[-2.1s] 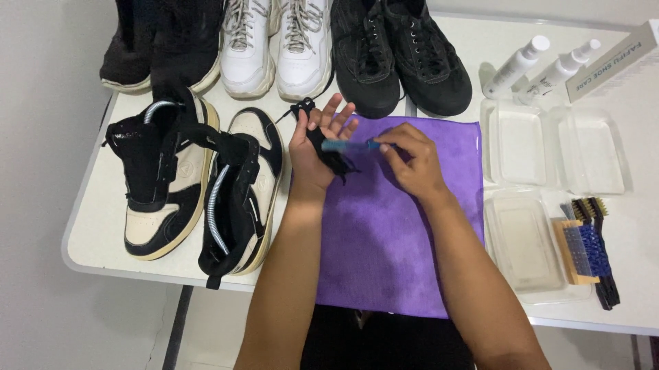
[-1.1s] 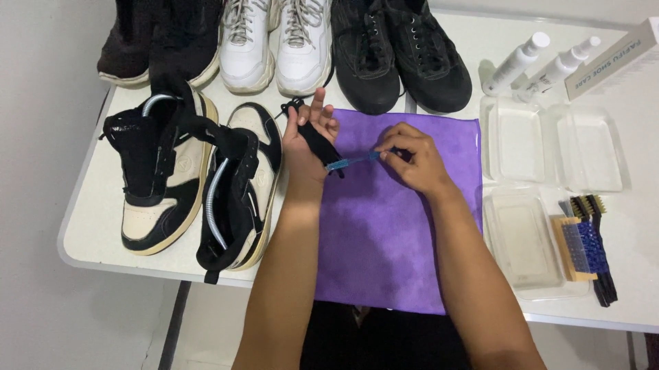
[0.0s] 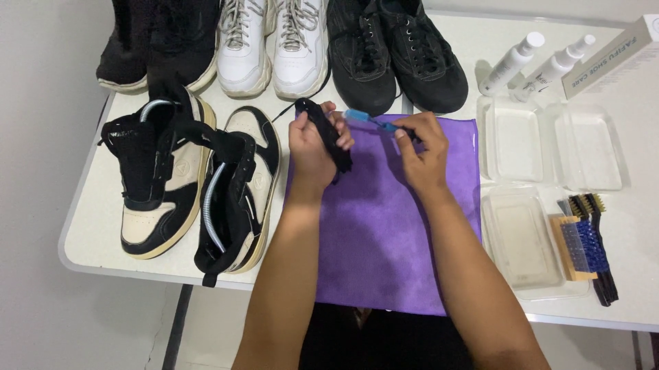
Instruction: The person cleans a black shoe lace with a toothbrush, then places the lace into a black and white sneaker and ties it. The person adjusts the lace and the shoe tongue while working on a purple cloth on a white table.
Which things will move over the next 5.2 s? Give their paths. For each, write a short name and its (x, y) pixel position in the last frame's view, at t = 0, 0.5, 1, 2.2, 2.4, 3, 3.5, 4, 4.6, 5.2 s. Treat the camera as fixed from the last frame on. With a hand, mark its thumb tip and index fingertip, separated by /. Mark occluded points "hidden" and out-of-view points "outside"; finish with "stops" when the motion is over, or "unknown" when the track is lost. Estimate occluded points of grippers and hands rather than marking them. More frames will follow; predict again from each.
blue toothbrush: (387, 126) (381, 129) (382, 132) (397, 120) (384, 133) (389, 129) (384, 136) (384, 139) (391, 130) (403, 116)
black shoelace: (326, 135) (340, 130) (347, 129) stops
left hand: (304, 111)/(332, 105) (337, 110)/(353, 97) (361, 133)/(359, 115) (364, 142)/(367, 119) (360, 142)/(362, 115) (364, 141)/(363, 112) (367, 139)/(368, 105) (368, 141)/(368, 106) (365, 140)/(368, 109) (364, 137)/(364, 103)
right hand: (398, 129)/(392, 124) (394, 131)/(391, 127) (394, 131)/(390, 128) (410, 125)/(406, 120) (393, 134)/(391, 130) (399, 131)/(397, 127) (393, 134)/(391, 132) (392, 137)/(391, 134) (401, 130)/(400, 128) (416, 121)/(413, 117)

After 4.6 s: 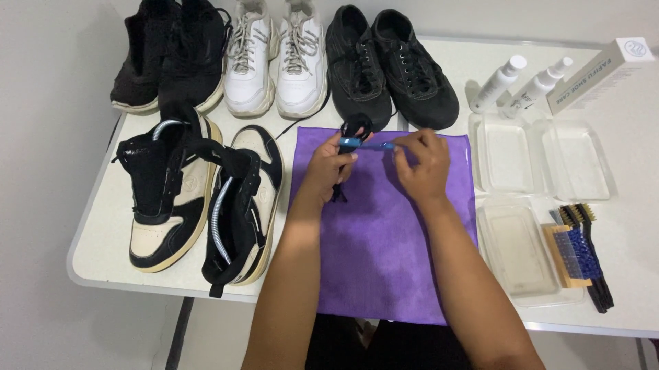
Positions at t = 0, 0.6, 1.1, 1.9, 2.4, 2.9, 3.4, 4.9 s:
blue toothbrush: (385, 146) (396, 132) (397, 135) (397, 133) (398, 132) (405, 129) (401, 129) (392, 136)
left hand: (360, 156)/(363, 126) (360, 153)/(358, 120) (357, 155)/(357, 128) (356, 155)/(356, 127) (355, 155)/(356, 129) (357, 154)/(359, 129) (356, 141)/(361, 120) (358, 148)/(365, 128)
right hand: (395, 146)/(393, 143) (409, 137)/(406, 133) (408, 139)/(406, 136) (408, 137)/(408, 134) (409, 137)/(408, 134) (417, 135)/(412, 133) (413, 135)/(411, 132) (400, 141)/(401, 139)

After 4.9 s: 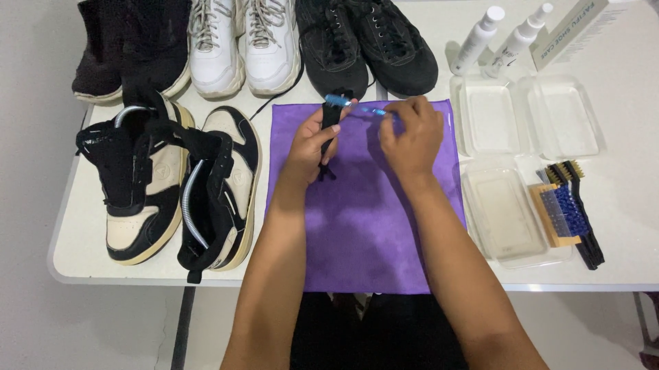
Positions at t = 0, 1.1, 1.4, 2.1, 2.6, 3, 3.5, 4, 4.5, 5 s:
blue toothbrush: (377, 111) (396, 116) (479, 168) (541, 230) (534, 221) (527, 229) stops
black shoelace: (329, 124) (332, 128) (330, 120) (328, 115) (327, 116) (327, 118) (332, 117) (356, 114) (346, 124) (349, 122)
black and white sneaker: (219, 190) (219, 190) (219, 190) (219, 190) (219, 190) (219, 190) (219, 190) (219, 190) (207, 180) (206, 180)
left hand: (341, 126)/(347, 105) (342, 124)/(352, 103) (340, 126)/(344, 98) (336, 119)/(339, 91) (337, 121)/(340, 93) (335, 122)/(341, 95) (327, 108)/(337, 89) (342, 130)/(345, 107) (248, 177)/(210, 164) (214, 187)/(195, 159)
right hand: (385, 116)/(386, 113) (410, 131)/(408, 119) (495, 190)/(488, 172) (553, 248)/(552, 227) (551, 240)/(551, 225) (428, 184)/(439, 165) (321, 131)/(338, 109) (351, 114)/(343, 113) (345, 115)/(338, 118) (345, 116)/(339, 118)

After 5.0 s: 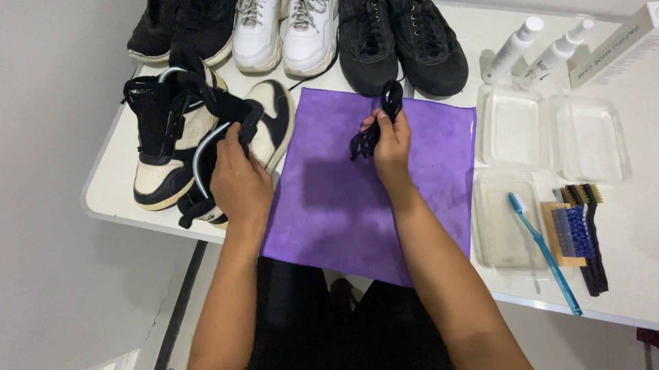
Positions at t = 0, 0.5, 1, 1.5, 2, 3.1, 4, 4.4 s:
black shoelace: (383, 117) (407, 117) (419, 113) (426, 115) (427, 114) (402, 109) stops
black and white sneaker: (240, 149) (308, 132) (364, 128) (367, 123) (368, 115) stops
left hand: (246, 157)/(235, 126) (287, 137)/(309, 105) (328, 109)/(333, 122) (334, 102)/(346, 113) (328, 94)/(343, 101) (375, 107)/(343, 114) (375, 115)/(389, 90) (385, 125)/(388, 98)
right hand: (381, 110)/(374, 112) (409, 108)/(399, 113) (421, 105)/(408, 112) (424, 111)/(414, 118) (420, 114)/(409, 105) (395, 112)/(403, 124) (394, 117)/(398, 111) (400, 120)/(398, 129)

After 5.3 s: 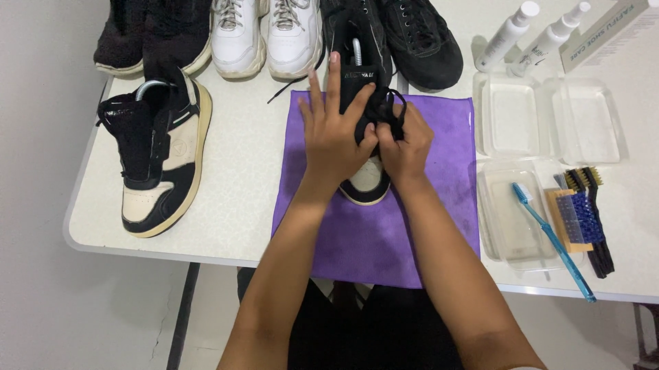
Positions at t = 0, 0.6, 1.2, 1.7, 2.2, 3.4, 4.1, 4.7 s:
black shoelace: (389, 113) (402, 106) (438, 109) (410, 105) (406, 103) (406, 104) (406, 104) (401, 105)
left hand: (372, 125)/(372, 85) (376, 123)/(363, 76) (379, 126)/(363, 82) (380, 126)/(376, 88) (386, 126)/(379, 81) (385, 125)/(379, 79) (364, 125)/(370, 91) (376, 127)/(369, 84)
right hand: (385, 121)/(387, 122) (389, 112)/(397, 96) (434, 97)/(435, 102) (404, 105)/(400, 102) (399, 107)/(393, 104) (399, 106)/(394, 101) (401, 106)/(394, 104) (381, 117)/(389, 100)

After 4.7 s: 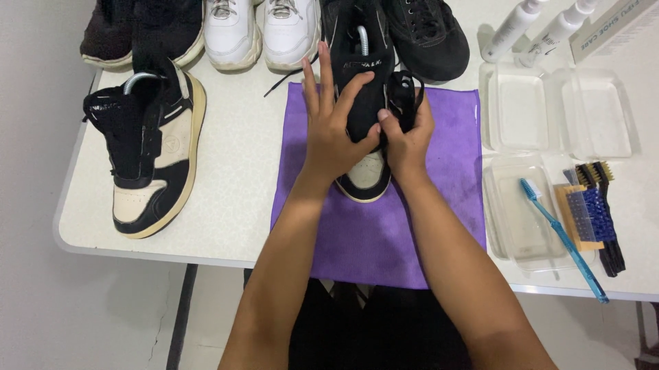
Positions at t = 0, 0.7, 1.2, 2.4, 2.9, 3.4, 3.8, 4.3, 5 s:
black shoelace: (405, 99) (405, 101) (406, 100) (402, 111) (413, 102) (409, 101) (417, 105) (367, 136) (311, 119)
left hand: (380, 121)/(372, 76) (377, 127)/(378, 95) (385, 126)/(381, 81) (381, 121)/(378, 76) (369, 111)/(367, 78) (371, 115)/(356, 64) (341, 116)/(336, 84) (364, 133)/(365, 122) (256, 102)/(263, 96)
right hand: (384, 111)/(392, 93) (388, 114)/(395, 101) (391, 118)/(394, 95) (404, 115)/(400, 98) (410, 114)/(417, 90) (407, 114)/(407, 92) (412, 115)/(413, 94) (371, 132)/(369, 115) (359, 130)/(360, 108)

